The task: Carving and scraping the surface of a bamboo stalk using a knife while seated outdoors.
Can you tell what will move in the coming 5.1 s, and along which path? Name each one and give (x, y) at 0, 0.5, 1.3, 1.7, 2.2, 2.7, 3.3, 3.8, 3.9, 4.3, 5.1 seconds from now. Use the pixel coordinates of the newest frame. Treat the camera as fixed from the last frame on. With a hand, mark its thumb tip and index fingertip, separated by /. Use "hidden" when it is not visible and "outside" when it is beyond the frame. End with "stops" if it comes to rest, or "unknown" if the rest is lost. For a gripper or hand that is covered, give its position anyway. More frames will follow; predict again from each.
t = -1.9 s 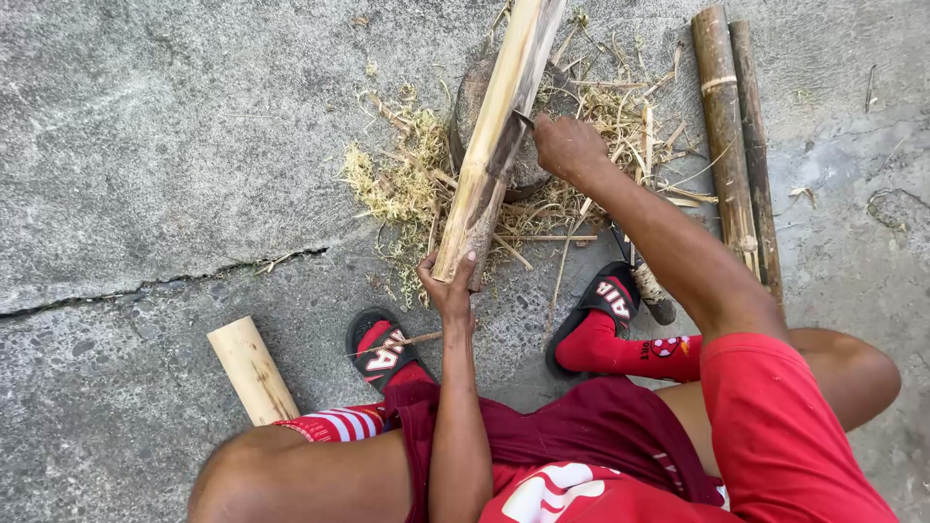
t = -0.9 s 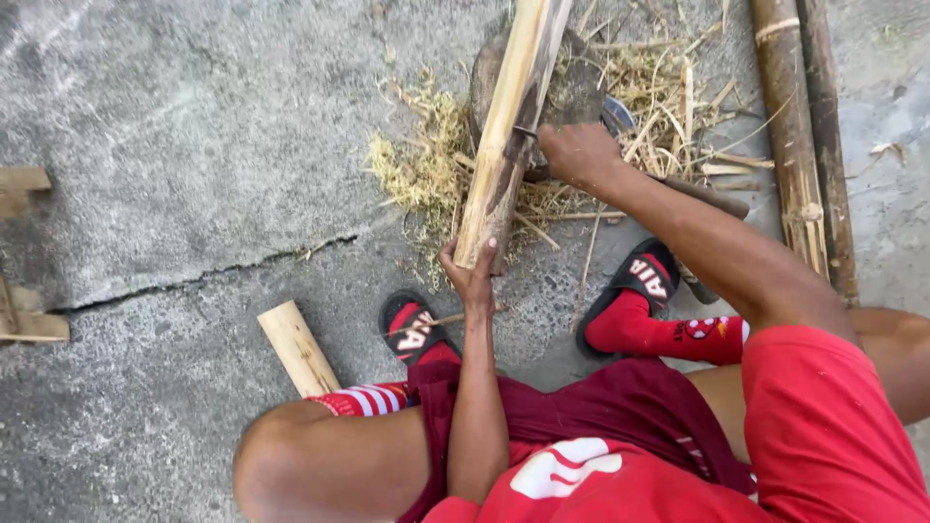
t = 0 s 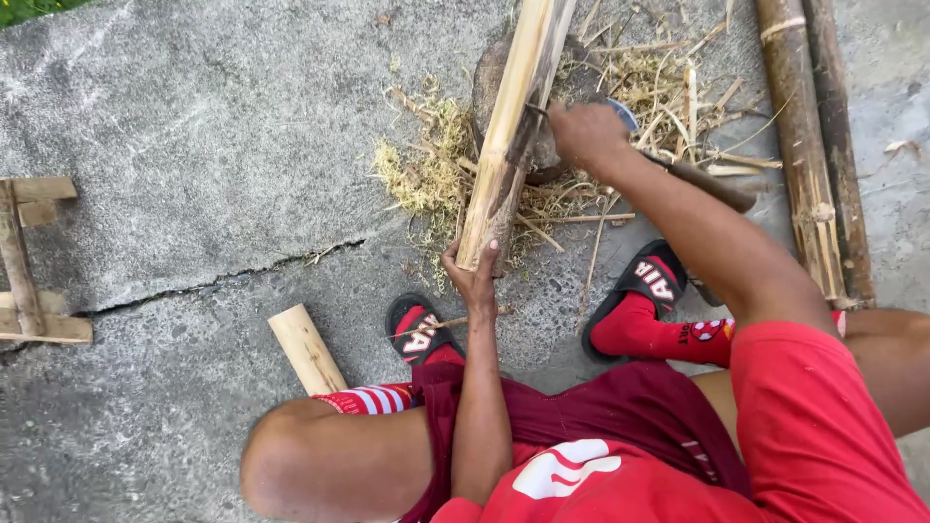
long knife with wooden handle: (639, 153) (626, 140) (626, 162) (621, 144) (620, 146) (625, 144) (644, 150) (641, 157) (637, 156) (636, 165) (650, 170)
right hand: (559, 122)/(566, 122) (575, 105)/(578, 110) (541, 132)/(556, 139) (556, 113)/(564, 112) (558, 113)/(562, 118) (566, 113)/(567, 111) (559, 119)/(573, 124) (565, 134)/(569, 136) (553, 149)/(561, 150) (564, 135)/(566, 135) (563, 145)/(567, 137)

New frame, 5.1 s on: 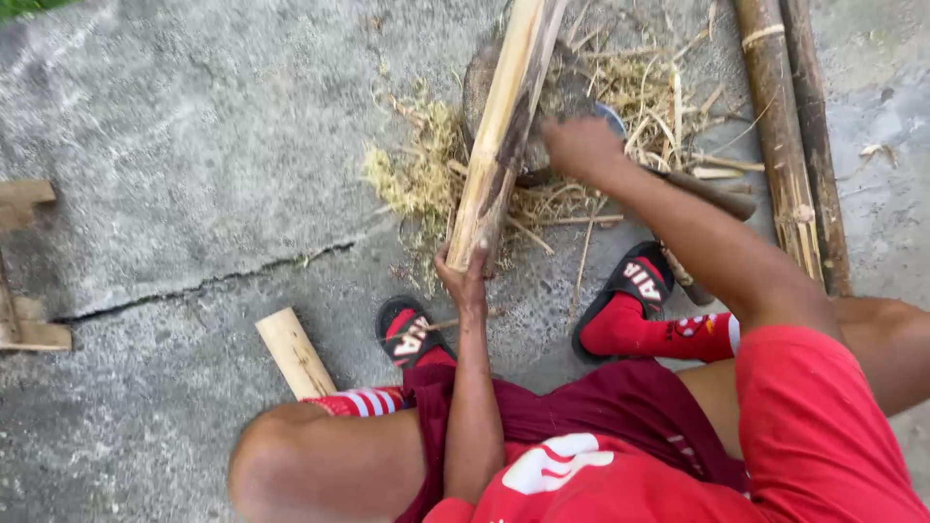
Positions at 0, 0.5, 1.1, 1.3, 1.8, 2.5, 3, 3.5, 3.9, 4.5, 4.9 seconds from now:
long knife with wooden handle: (639, 169) (627, 166) (620, 183) (625, 178) (622, 187) (626, 160) (618, 166) (614, 171) (613, 180) (617, 162) (621, 169)
right hand: (553, 145)/(558, 137) (540, 149)/(556, 138) (543, 155)/(547, 156) (539, 153)/(548, 159) (544, 166)/(537, 166) (550, 141)/(552, 138) (538, 134)/(547, 136) (542, 141)/(540, 142) (535, 154)/(539, 150) (552, 132)/(554, 124) (549, 141)/(552, 144)

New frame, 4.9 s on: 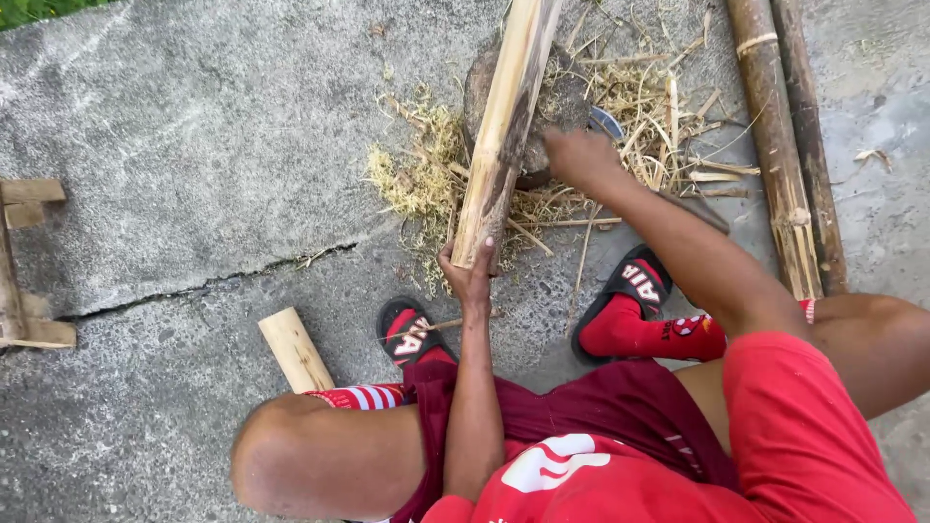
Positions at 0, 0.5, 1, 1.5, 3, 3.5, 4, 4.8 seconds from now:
long knife with wooden handle: (625, 177) (625, 153) (619, 170) (628, 166) (616, 171) (619, 181) (616, 172) (628, 183)
right hand: (554, 149)/(557, 152) (557, 115)/(563, 115) (547, 142)/(546, 139) (548, 143)/(548, 142) (544, 142)/(547, 142) (541, 154)/(541, 152) (551, 144)/(560, 145) (550, 158)/(549, 159)

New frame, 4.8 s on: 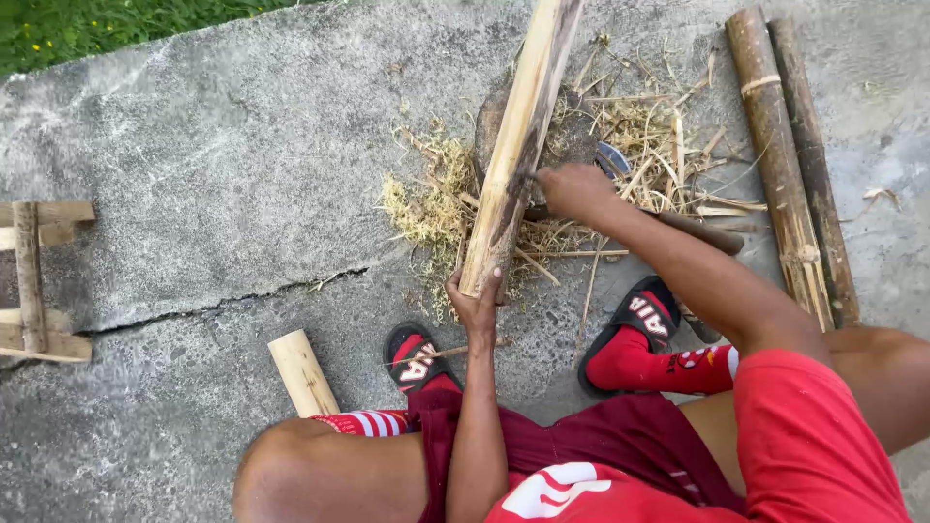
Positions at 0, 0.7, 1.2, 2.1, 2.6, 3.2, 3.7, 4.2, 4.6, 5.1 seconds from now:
long knife with wooden handle: (632, 209) (617, 185) (617, 169) (616, 186) (616, 183) (616, 194) (633, 185) (632, 190) (625, 213) (619, 208)
right hand: (555, 185)/(555, 185) (565, 158)/(560, 154) (556, 127)/(564, 136) (556, 144)/(564, 155) (557, 147)/(560, 152) (561, 161)/(562, 167) (560, 157)/(562, 159) (565, 153)/(568, 154) (551, 182)/(558, 193) (555, 176)/(557, 174)

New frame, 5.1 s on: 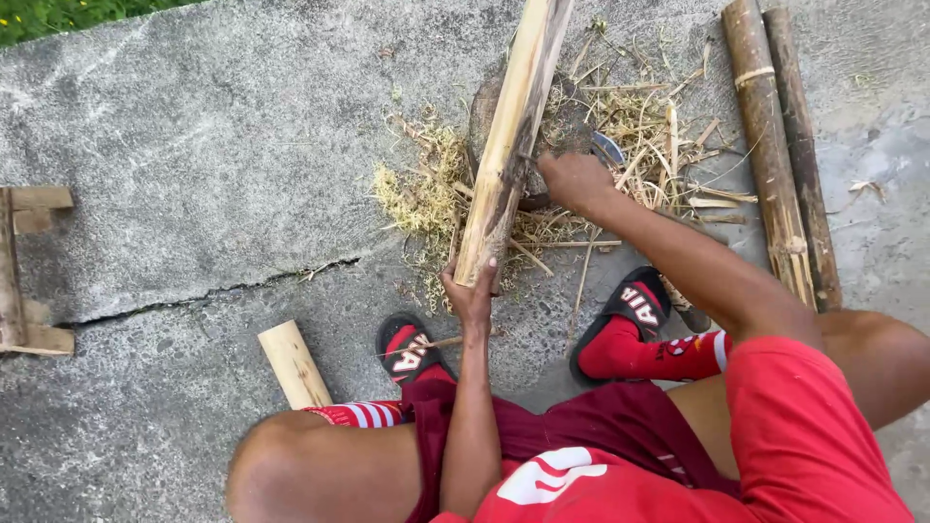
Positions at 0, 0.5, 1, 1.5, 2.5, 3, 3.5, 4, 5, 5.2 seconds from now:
long pale bamboo piece with dark streaks: (510, 139) (513, 139) (512, 143) (513, 141) (513, 135) (515, 138) (514, 136) (514, 135) (483, 156) (476, 181)
long knife with wooden handle: (616, 203) (617, 208) (635, 189) (618, 214) (616, 213) (619, 206) (628, 194) (620, 215) (663, 229) (657, 267)
left hand: (492, 262)/(459, 260) (495, 262)/(457, 257) (491, 266)/(455, 260) (491, 266)/(458, 262) (494, 260)/(458, 257) (497, 259)/(461, 255) (495, 261)/(458, 256) (494, 256)/(460, 251) (503, 259)/(462, 224) (505, 260)/(466, 232)
right hand: (553, 169)/(555, 168) (547, 175)/(555, 177) (545, 182)/(556, 180) (544, 175)/(550, 176) (540, 183)/(548, 188) (542, 178)/(547, 175) (544, 184)/(545, 183) (534, 194)/(537, 192) (644, 194)/(646, 202) (635, 213)/(631, 219)

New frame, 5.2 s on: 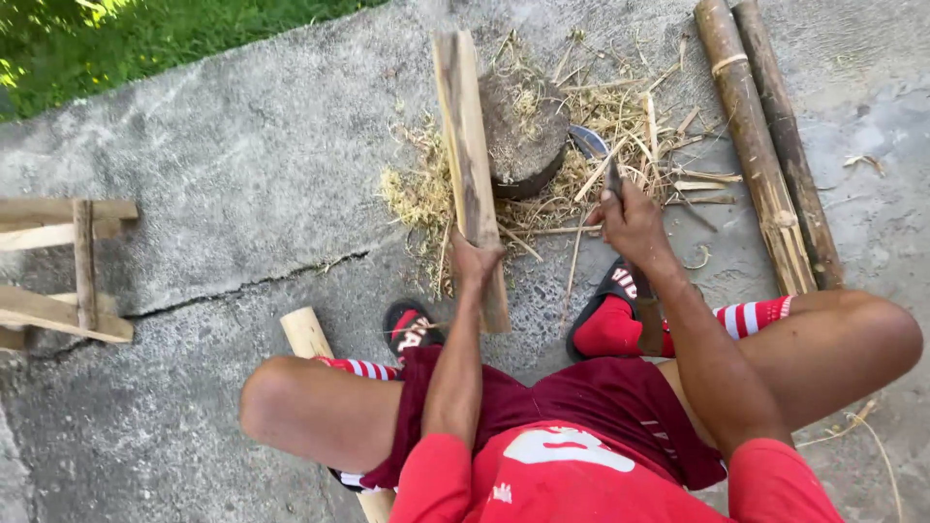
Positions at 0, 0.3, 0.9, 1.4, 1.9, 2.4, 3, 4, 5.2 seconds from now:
long pale bamboo piece with dark streaks: (471, 177) (502, 223) (516, 229) (513, 217) stops
long knife with wooden handle: (629, 240) (621, 248) (616, 250) (619, 177) (617, 173) (618, 167) (636, 171) (634, 189) (631, 163)
left hand: (498, 248)/(464, 226) (517, 301)/(472, 276) (539, 255)/(490, 228) (532, 255)/(484, 231) stops
right hand: (605, 190)/(604, 197) (590, 200)/(592, 205) (569, 201)/(576, 193) (574, 141)/(573, 137) (568, 134)/(569, 137) (565, 134)/(570, 143) (572, 137)/(567, 134) (559, 161)/(555, 156) (559, 135)/(553, 126)

